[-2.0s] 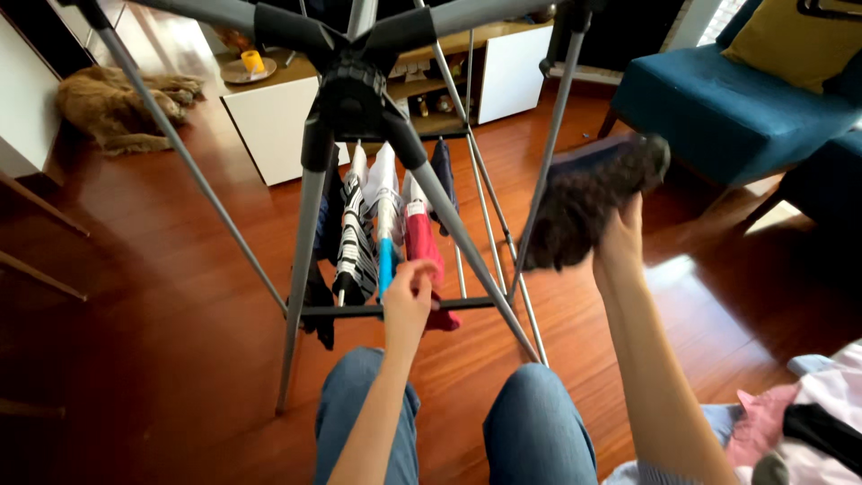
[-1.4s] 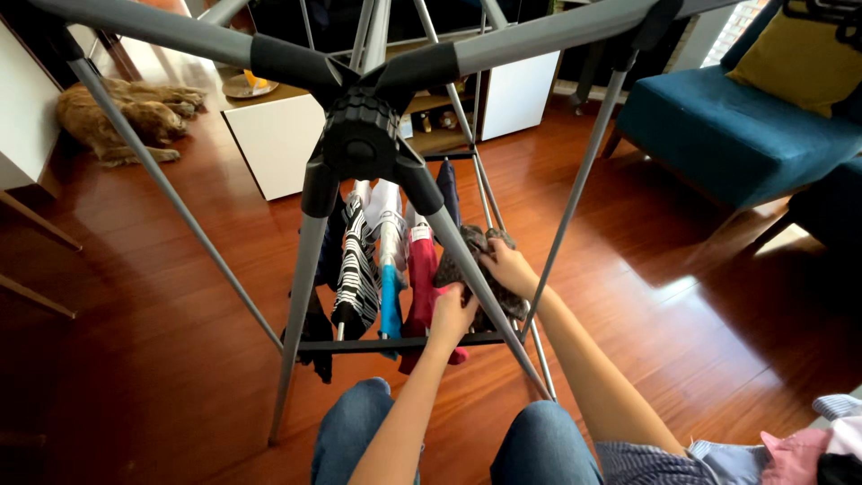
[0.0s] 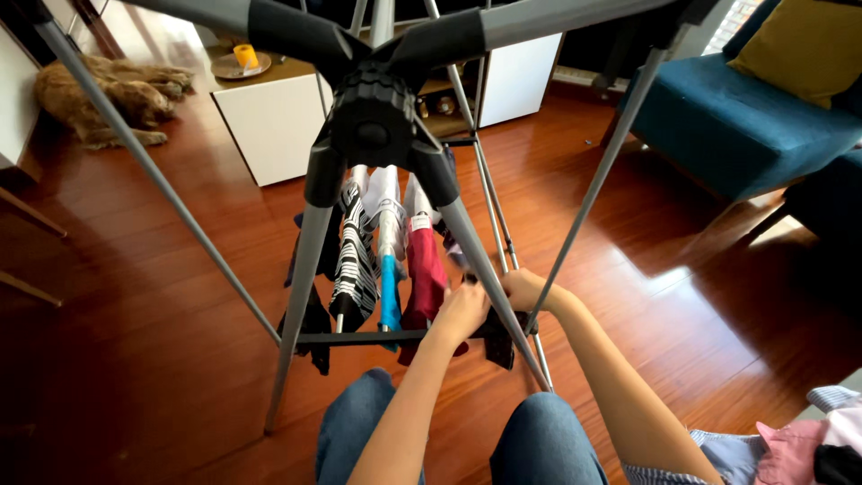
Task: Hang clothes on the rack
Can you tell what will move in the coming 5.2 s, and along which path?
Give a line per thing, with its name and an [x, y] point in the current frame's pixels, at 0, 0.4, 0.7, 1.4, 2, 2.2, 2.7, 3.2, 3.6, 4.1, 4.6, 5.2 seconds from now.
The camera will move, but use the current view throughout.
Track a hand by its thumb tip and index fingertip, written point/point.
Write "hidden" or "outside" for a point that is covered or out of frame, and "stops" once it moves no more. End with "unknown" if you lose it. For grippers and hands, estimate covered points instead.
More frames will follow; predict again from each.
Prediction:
dark dotted underwear: [493, 310] [473, 305] [464, 297] [445, 287] [450, 298] [444, 287] [462, 296] [461, 281] [457, 273] [464, 273] [467, 283] [453, 275]
left hand: [486, 298]/[487, 289] [450, 252]/[447, 249] [438, 247]/[437, 251] [414, 242]/[414, 225] [425, 257]/[442, 233] [434, 259]/[421, 225] [446, 280]/[460, 259] [459, 309]/[459, 304] [440, 245]/[440, 251] [463, 291]/[458, 292] [456, 281]/[457, 276] [483, 329]/[480, 326]
right hand: [496, 308]/[503, 300] [486, 277]/[483, 271] [471, 311]/[473, 308] [473, 322]/[473, 317] [466, 262]/[457, 236] [466, 235]/[466, 219] [444, 267]/[436, 241] [469, 308]/[480, 297] [449, 295]/[450, 301] [467, 241]/[464, 215] [468, 247]/[468, 240] [447, 230]/[448, 225]

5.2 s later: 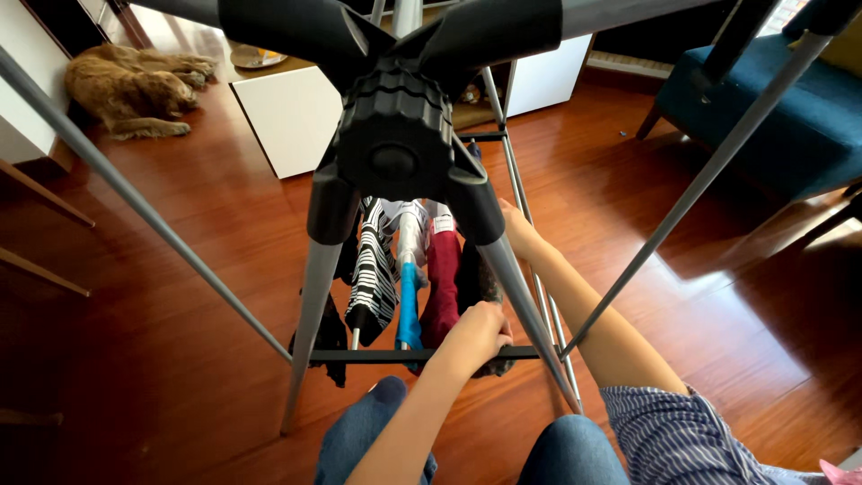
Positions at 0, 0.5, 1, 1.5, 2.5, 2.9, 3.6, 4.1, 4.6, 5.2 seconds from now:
dark dotted underwear: [481, 283] [477, 283] [492, 309] [503, 290] [497, 306] [491, 311] [490, 322] [485, 316] [489, 323] [476, 280]
left hand: [513, 343]/[509, 340] [513, 343]/[509, 341] [480, 281]/[484, 274] [531, 255]/[515, 242] [507, 245]/[493, 229] [502, 227]/[488, 210] [492, 235]/[491, 222] [490, 259]/[490, 259] [479, 296]/[479, 300] outside
right hand: [475, 235]/[476, 229] [485, 221]/[482, 217] [488, 209]/[490, 196] [511, 312]/[510, 299] [500, 333]/[506, 316] [498, 341]/[511, 326] [495, 345]/[503, 328] [491, 355]/[494, 338] [545, 338]/[548, 326] outside

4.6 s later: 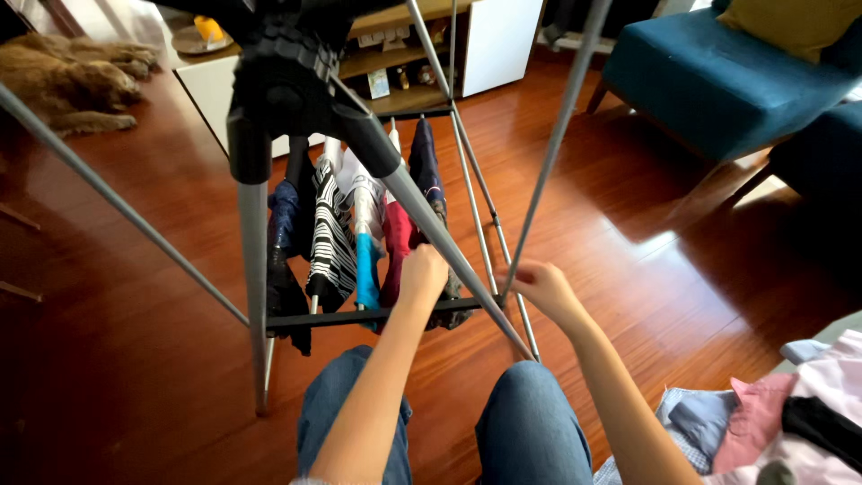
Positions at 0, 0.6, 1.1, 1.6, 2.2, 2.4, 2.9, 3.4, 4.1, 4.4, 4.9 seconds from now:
dark dotted underwear: [451, 280] [459, 263] stops
left hand: [440, 256]/[440, 261] [531, 425]/[557, 410] outside outside outside outside outside outside outside outside/[688, 482] outside
right hand: [495, 282]/[498, 272] outside outside outside outside outside outside outside outside outside outside

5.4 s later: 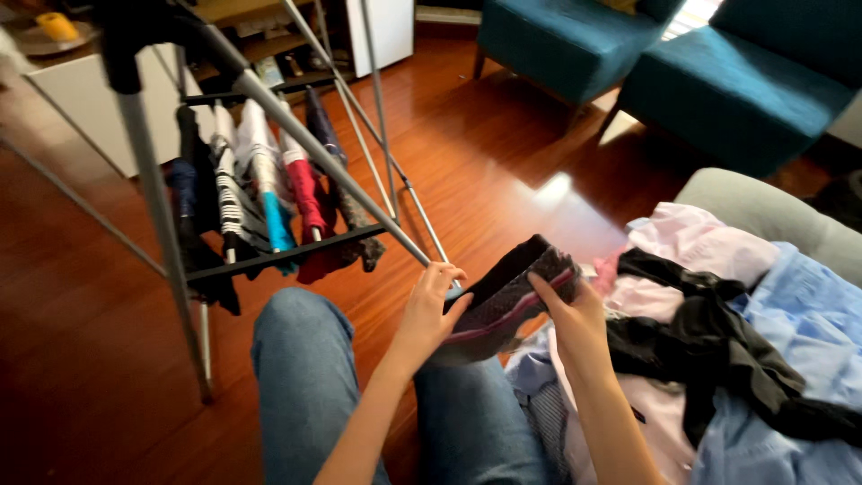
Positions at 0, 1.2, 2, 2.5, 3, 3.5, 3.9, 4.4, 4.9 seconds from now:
gray underwear with pink trim: [505, 303] [464, 254] [412, 98] [401, 134] [379, 162] [370, 140] [373, 140] [365, 120] [358, 117]
left hand: [472, 296]/[466, 281] [372, 251]/[387, 249] [400, 143]/[397, 109] [368, 134]/[373, 118] [360, 159]/[361, 150] [355, 148]/[356, 134] [375, 136]/[370, 135] [364, 123]/[353, 106] [370, 144]/[365, 127]
right hand: [531, 273]/[538, 264] [493, 211]/[489, 214] [419, 64]/[418, 70] [443, 99]/[450, 94] [385, 187]/[381, 174] [369, 175]/[370, 173] [381, 171]/[380, 164] [399, 166]/[395, 160] [397, 167]/[391, 162]

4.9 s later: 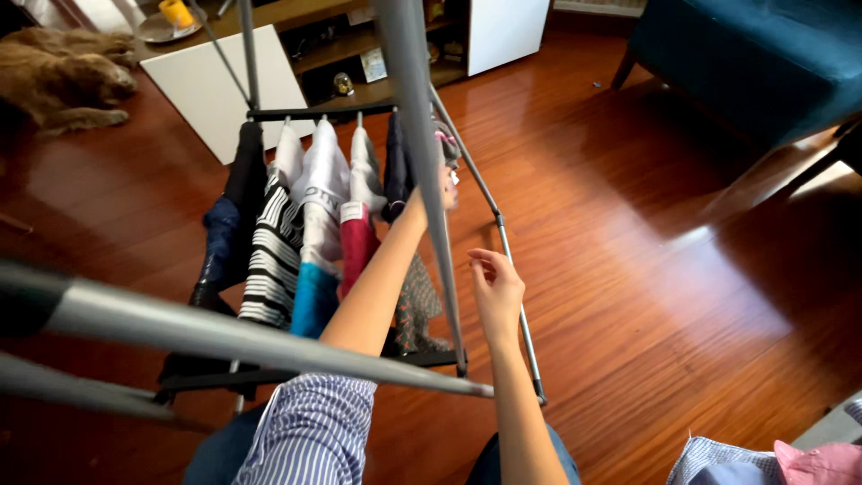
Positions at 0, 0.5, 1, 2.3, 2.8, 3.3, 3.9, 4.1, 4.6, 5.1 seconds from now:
gray underwear with pink trim: [446, 155] [437, 142] [422, 151] [428, 159] stops
left hand: [455, 190]/[453, 165] [446, 169]/[435, 148] [444, 176]/[437, 159] outside outside outside outside outside outside outside
right hand: [478, 262]/[471, 253] [474, 262]/[472, 249] [477, 257]/[471, 247] outside outside outside outside outside outside outside

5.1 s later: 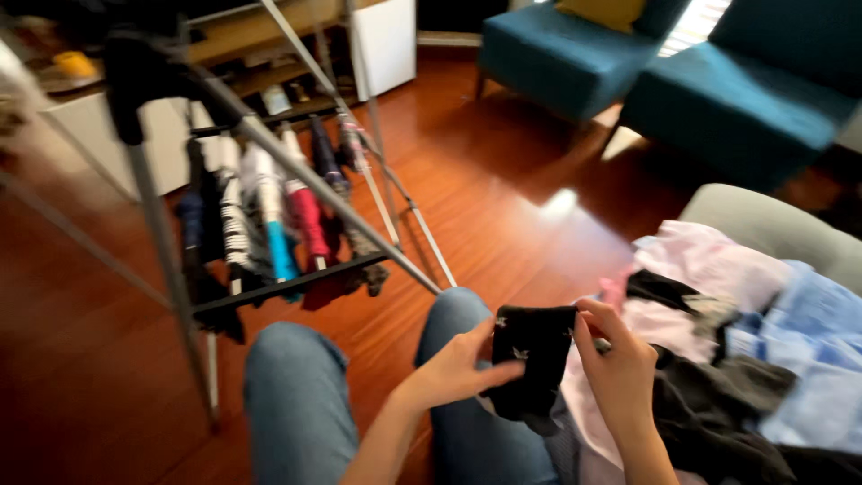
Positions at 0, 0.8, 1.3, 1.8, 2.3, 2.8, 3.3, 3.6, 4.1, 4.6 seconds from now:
black sock with gray cuff and cream toe: [531, 357] [470, 334] [454, 316] [456, 231] [384, 140] [367, 160] [353, 164] stops
dark gray sock: [721, 404] [721, 404] [721, 404] [721, 404] [721, 404] [721, 404] [721, 404] [721, 404] [721, 404] [669, 400]
left hand: [519, 371]/[520, 324] [466, 337]/[453, 285] [445, 288]/[446, 252] [353, 244]/[362, 243] [361, 228]/[368, 212] [369, 226]/[370, 212] [372, 227]/[377, 222] [377, 228]/[380, 222] [369, 242]/[375, 239] [463, 324]/[473, 318]
right hand: [578, 322]/[579, 310] [474, 301]/[467, 297] [491, 289]/[482, 266] [480, 188]/[476, 177] [385, 133]/[388, 135] [372, 194]/[373, 198] [367, 177]/[361, 169] [373, 183]/[367, 170] [514, 296]/[508, 287] [651, 356]/[650, 343]

